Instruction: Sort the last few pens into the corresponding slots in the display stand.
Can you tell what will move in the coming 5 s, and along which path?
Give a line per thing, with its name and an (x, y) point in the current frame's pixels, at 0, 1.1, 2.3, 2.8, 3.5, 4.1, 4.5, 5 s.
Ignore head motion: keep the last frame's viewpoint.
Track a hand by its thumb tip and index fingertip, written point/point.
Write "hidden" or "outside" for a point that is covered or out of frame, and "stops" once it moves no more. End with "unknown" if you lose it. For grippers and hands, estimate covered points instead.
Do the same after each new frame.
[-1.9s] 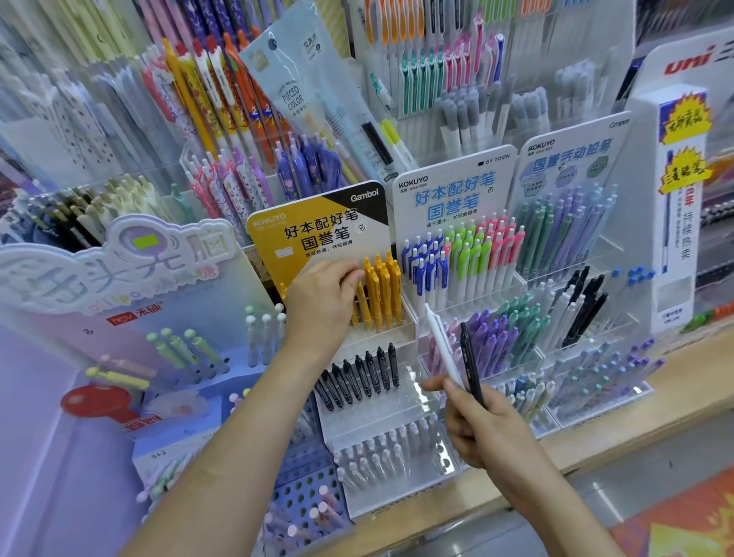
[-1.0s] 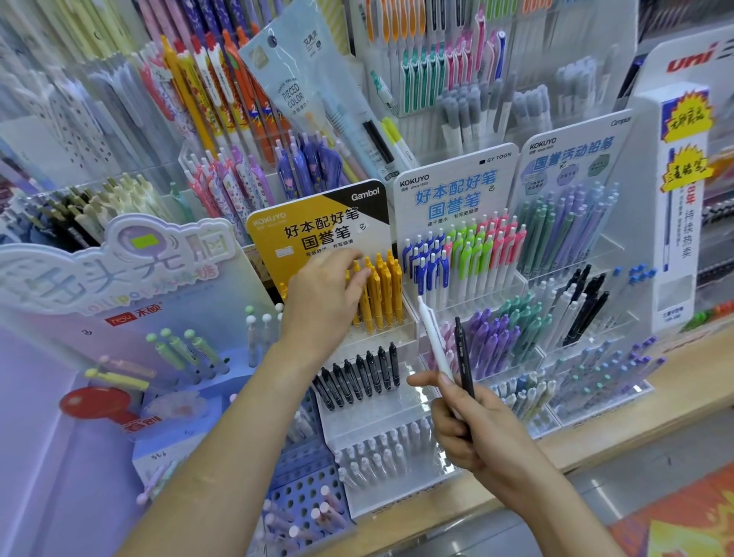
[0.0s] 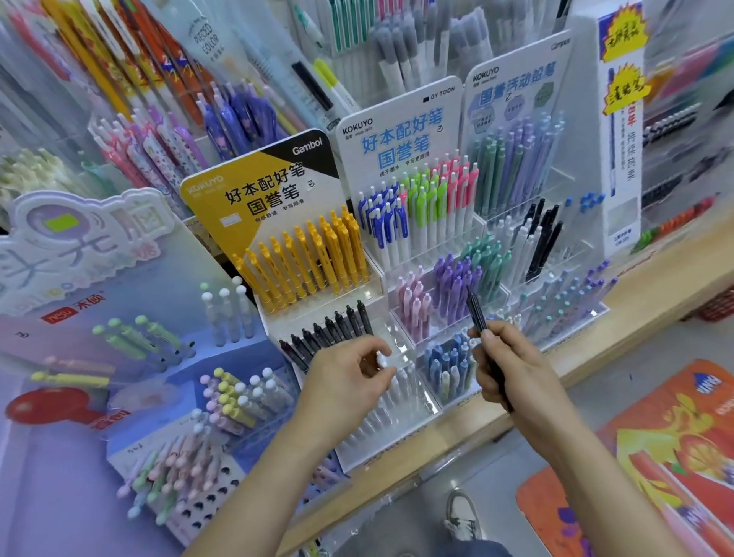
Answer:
white pen: (390, 381) (393, 407) (391, 407) hidden hidden hidden hidden hidden
black pen: (486, 342) (453, 372) (437, 387) (419, 383) (370, 312) (376, 321) (379, 314) (379, 314)
white pen: hidden hidden hidden hidden (395, 401) (400, 400) (396, 397) (419, 390)
left hand: (391, 365)/(392, 352) (400, 383)/(401, 372) (400, 392)/(398, 389) (397, 352)/(400, 330) (380, 286)/(373, 280) (395, 302)/(387, 287) (389, 352)/(389, 342) (385, 400)/(386, 392)
right hand: (482, 332)/(468, 339) (451, 372)/(443, 364) (428, 378)/(407, 377) (421, 384)/(413, 379) (385, 398)/(379, 377) (391, 394)/(388, 377) (395, 405)/(391, 391) (431, 375)/(436, 385)

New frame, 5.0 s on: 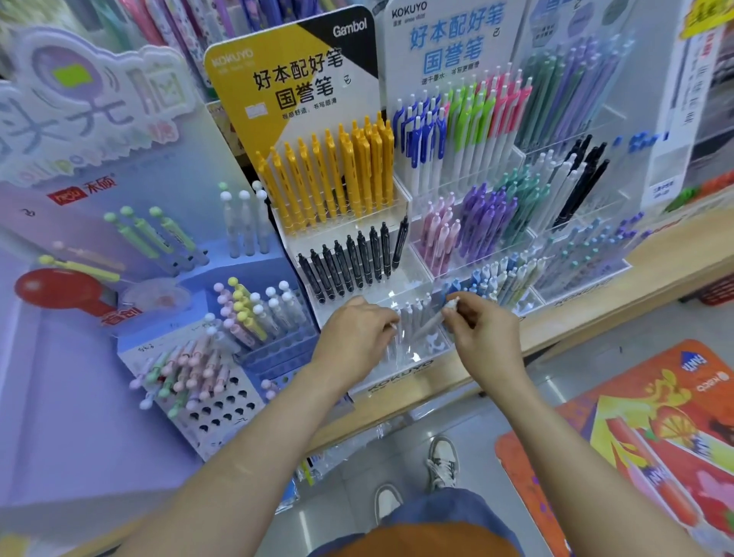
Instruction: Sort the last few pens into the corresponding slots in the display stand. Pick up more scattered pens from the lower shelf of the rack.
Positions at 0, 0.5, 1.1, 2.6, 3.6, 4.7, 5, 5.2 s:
white pen: (435, 320) (404, 329) (397, 313) (396, 339) hidden hidden hidden hidden
white pen: hidden hidden hidden (432, 316) (415, 329) (421, 321) hidden hidden
left hand: (399, 327)/(400, 321) (396, 326)/(400, 314) (388, 293)/(398, 290) (401, 325)/(399, 322) (416, 325)/(415, 314) (418, 309)/(422, 302) (476, 290)/(499, 287) (605, 309)/(631, 314)
right hand: (449, 306)/(452, 317) (409, 320)/(414, 311) (413, 339)/(403, 327) (418, 327)/(420, 327) (433, 338)/(414, 325) (470, 342)/(455, 333) (571, 329)/(556, 321) (718, 342)/(707, 332)

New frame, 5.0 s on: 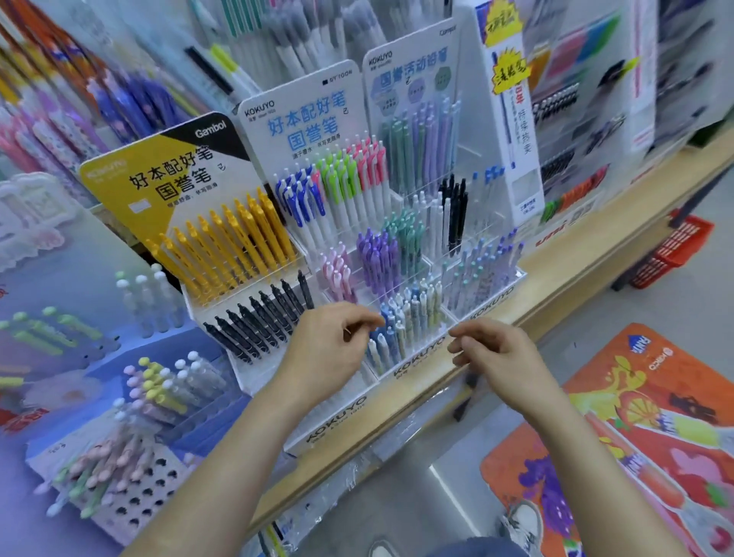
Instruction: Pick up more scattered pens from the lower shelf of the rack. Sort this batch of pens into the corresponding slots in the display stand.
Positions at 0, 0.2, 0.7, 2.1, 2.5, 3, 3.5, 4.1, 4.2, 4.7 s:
bunch of black and white pens: hidden hidden hidden (490, 282) (487, 288) (508, 292) (526, 281) (680, 285) (721, 263) outside
bunch of mostly yellow pens: hidden hidden hidden (524, 271) (531, 285) (558, 289) (568, 295) (726, 304) outside outside
left hand: (363, 324)/(383, 318) (468, 320)/(490, 320) (661, 328)/(673, 320) (496, 289)/(480, 287) (488, 299)/(482, 295) (517, 292)/(517, 294) (534, 273)/(535, 276) (699, 289)/(699, 295) outside outside
right hand: (461, 342)/(445, 337) (579, 329)/(564, 322) outside (526, 283)/(529, 268) (529, 287)/(527, 279) (543, 287)/(549, 288) (555, 291)/(555, 295) (699, 308)/(703, 311) outside outside

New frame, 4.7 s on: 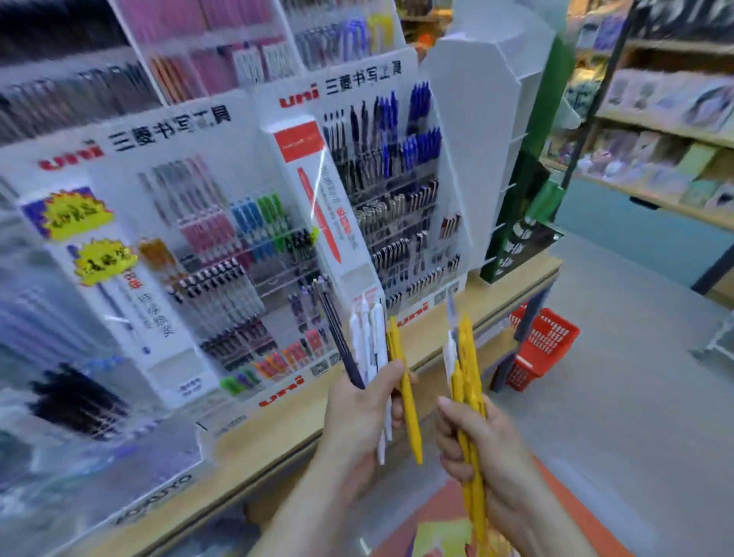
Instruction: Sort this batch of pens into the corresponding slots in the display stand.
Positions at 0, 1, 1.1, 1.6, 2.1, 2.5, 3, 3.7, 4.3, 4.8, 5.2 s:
bunch of black and white pens: (365, 362) (3, 376) outside outside outside outside hidden hidden hidden hidden hidden
bunch of mostly yellow pens: (468, 419) (31, 413) (22, 406) (9, 359) outside outside outside outside outside outside outside
left hand: (400, 363)/(412, 381) (5, 368)/(63, 386) (1, 367)/(65, 382) outside/(44, 332) outside outside outside outside outside outside outside
right hand: (432, 413)/(443, 415) outside outside outside outside outside outside outside outside outside outside

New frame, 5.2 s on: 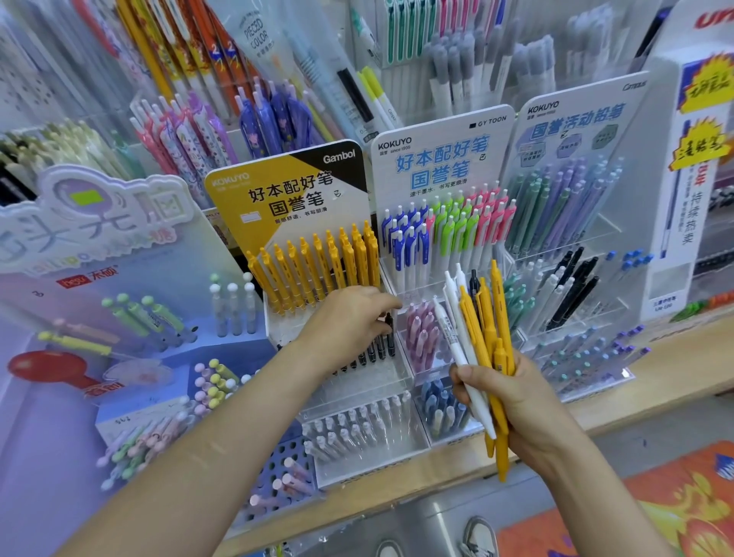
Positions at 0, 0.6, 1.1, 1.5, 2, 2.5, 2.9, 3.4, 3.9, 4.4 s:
bunch of mostly yellow pens: (483, 362) (465, 359) (446, 369) (492, 389) (522, 441) (523, 447) (496, 444) (478, 437) (504, 444) (536, 444)
white pen: hidden (433, 343) (400, 344) (374, 369) (395, 426) (396, 425) (397, 426) hidden hidden hidden
white pen: hidden hidden hidden hidden hidden hidden hidden (441, 410) (400, 370) (409, 415)
left hand: (393, 323)/(404, 297) (432, 306)/(423, 287) (383, 323)/(390, 299) (362, 344)/(361, 331) (400, 416)/(400, 399) (398, 417)/(396, 412) (402, 414)/(399, 406) (425, 372)/(430, 356) (367, 321)/(373, 315) (423, 404)/(410, 396)
right hand: (453, 378)/(454, 364) (435, 378)/(430, 361) (417, 373)/(406, 364) (455, 389)/(459, 394) (484, 435)/(484, 451) (483, 442)/(499, 450) (464, 450)/(454, 456) (442, 455)/(445, 449) (475, 468)/(479, 465) (501, 449)/(511, 464)

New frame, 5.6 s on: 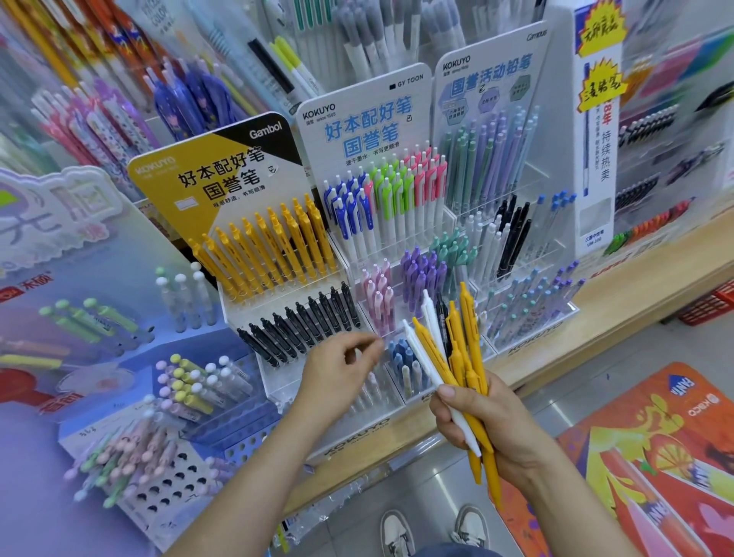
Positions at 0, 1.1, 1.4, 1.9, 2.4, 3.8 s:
bunch of mostly yellow pens: (463, 381) (491, 381) (489, 383) (482, 387) (455, 396) (434, 410)
white pen: hidden (391, 370) (393, 374) (384, 378) (383, 386) hidden
left hand: (383, 346)/(384, 341) (394, 357)/(392, 346) (400, 363)/(398, 351) (394, 361)/(394, 354) (395, 371)/(391, 362) (271, 393)/(268, 388)
right hand: (435, 397)/(442, 403) (459, 382)/(464, 393) (459, 387)/(466, 397) (449, 391)/(461, 400) (431, 412)/(420, 400) (402, 427)/(413, 429)

